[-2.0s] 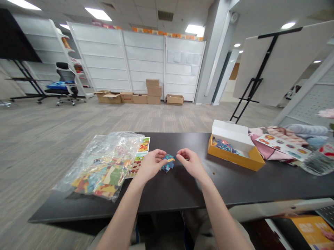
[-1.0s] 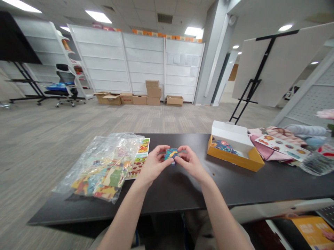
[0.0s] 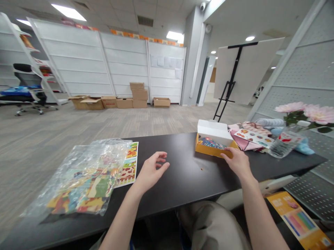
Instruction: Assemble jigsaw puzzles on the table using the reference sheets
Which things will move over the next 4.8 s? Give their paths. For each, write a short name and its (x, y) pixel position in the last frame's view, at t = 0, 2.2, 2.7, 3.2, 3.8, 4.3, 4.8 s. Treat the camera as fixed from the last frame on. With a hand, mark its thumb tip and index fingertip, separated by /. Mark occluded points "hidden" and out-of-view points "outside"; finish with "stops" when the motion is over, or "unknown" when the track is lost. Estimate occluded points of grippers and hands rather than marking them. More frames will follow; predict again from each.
yellow puzzle box: (215, 144) (230, 150) stops
clear bag of large puzzle pieces: (81, 183) (146, 148) (206, 142) (239, 138) (243, 139) stops
clear printed puzzle bag: hidden (95, 166) (95, 166) (95, 166) (97, 165) (105, 163) (108, 159)
left hand: (168, 162)/(167, 156) (128, 160)/(124, 155) (155, 155)/(153, 151) (145, 157)/(146, 154) (96, 163)/(93, 157) (93, 162)/(79, 162) (88, 158)/(86, 160)
right hand: (223, 151)/(224, 150) (173, 138)/(174, 142) unknown

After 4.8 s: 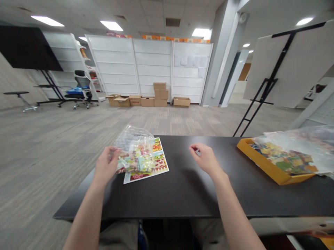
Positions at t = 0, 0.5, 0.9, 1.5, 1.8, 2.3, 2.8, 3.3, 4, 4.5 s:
clear printed puzzle bag: (136, 153) (163, 170) (170, 172) (167, 177) (168, 177) (170, 178) (170, 178) (168, 178) stops
small bunch of red and yellow puzzle pieces: hidden hidden hidden hidden (174, 182) (209, 165) (212, 164) stops
left hand: (121, 150)/(119, 151) (147, 149)/(145, 152) (166, 149)/(164, 150) (161, 155)/(162, 150) (159, 157)/(159, 155) (159, 157)/(159, 155) (156, 157)/(156, 155) (151, 157)/(150, 156) (147, 158)/(144, 158) (148, 162)/(146, 157)
right hand: (191, 149)/(190, 151) (188, 149)/(185, 151) (183, 173)/(178, 170) (172, 183)/(172, 176) (174, 181)/(173, 175) (209, 163)/(212, 161) (214, 161)/(215, 159) (185, 173)/(181, 176) (177, 181)/(175, 179) (165, 184)/(166, 180)

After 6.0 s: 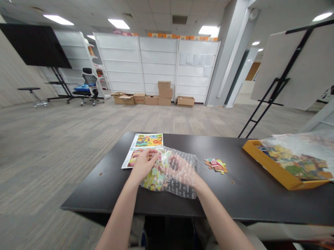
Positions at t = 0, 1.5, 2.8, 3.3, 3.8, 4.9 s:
clear printed puzzle bag: (170, 172) (166, 170) (165, 169) (167, 170) (169, 170) (165, 162)
large bunch of multicolored puzzle pieces: (166, 164) hidden (210, 167) stops
left hand: (160, 155)/(158, 154) (152, 154)/(150, 153) (154, 157)/(151, 151) (153, 156)/(156, 150) (159, 158)/(162, 151) (150, 151)/(147, 147)

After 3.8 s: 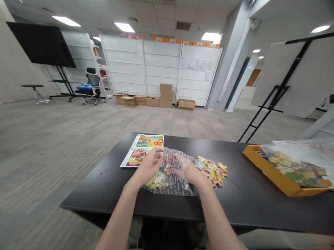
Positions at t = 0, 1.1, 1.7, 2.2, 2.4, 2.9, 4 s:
clear printed puzzle bag: (170, 172) (165, 164) (177, 164) (178, 168) (185, 172) (187, 170) hidden
bunch of red and pink puzzle pieces: hidden (216, 159) (224, 168) stops
stack of green puzzle pieces: (156, 181) (151, 176) (166, 176) (167, 178) (168, 179) (169, 177) (179, 171)
left hand: (161, 159)/(163, 153) (152, 152)/(148, 148) (163, 151)/(158, 147) (168, 154)/(166, 148) (170, 155)/(169, 148) (170, 155)/(169, 145) unknown

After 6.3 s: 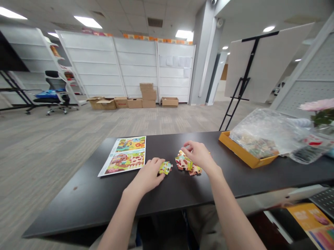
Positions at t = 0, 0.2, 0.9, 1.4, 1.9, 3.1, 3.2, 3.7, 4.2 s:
left hand: (162, 174)/(167, 162) (162, 173)/(166, 162) (158, 164)/(154, 157) (138, 169)/(135, 161) (157, 165)/(158, 157) (141, 184)/(151, 168) (141, 185)/(152, 170) (160, 172)/(165, 160) (159, 169)/(163, 159)
right hand: (183, 149)/(183, 149) (182, 147)/(181, 150) (177, 153)/(177, 153) (170, 159)/(169, 159) (164, 169)/(164, 164) (167, 167)/(168, 161) (167, 168)/(168, 161) (171, 169)/(167, 163) (170, 171)/(167, 161)

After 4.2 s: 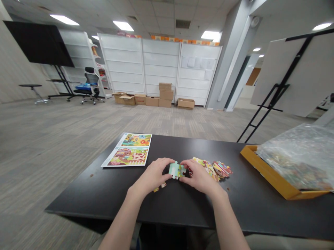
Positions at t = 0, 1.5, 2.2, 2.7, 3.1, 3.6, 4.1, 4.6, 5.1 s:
pale blue puzzle piece: (175, 170) (168, 162) stops
green puzzle piece with pink tab: hidden (179, 169) (186, 189) (180, 191) stops
pale blue and red puzzle piece: hidden (188, 160) (189, 159) (181, 162) (183, 160) stops
teal puzzle piece: hidden hidden (178, 167) (179, 170) (179, 171) (179, 173) (154, 166) (162, 165) hidden
left hand: (170, 174)/(175, 164) (181, 176)/(178, 164) (188, 199)/(190, 183) (178, 180)/(180, 175) (174, 174)/(181, 168) (173, 178)/(180, 172) (150, 169)/(153, 166) (158, 168)/(162, 165) (172, 172)/(176, 164)
right hand: (182, 178)/(180, 167) (193, 164)/(192, 161) (191, 163)/(192, 161) (187, 164)/(185, 164) (188, 168)/(185, 168) (191, 171)/(181, 168) (176, 180)/(175, 172) (179, 178)/(176, 173) (178, 176)/(177, 169)

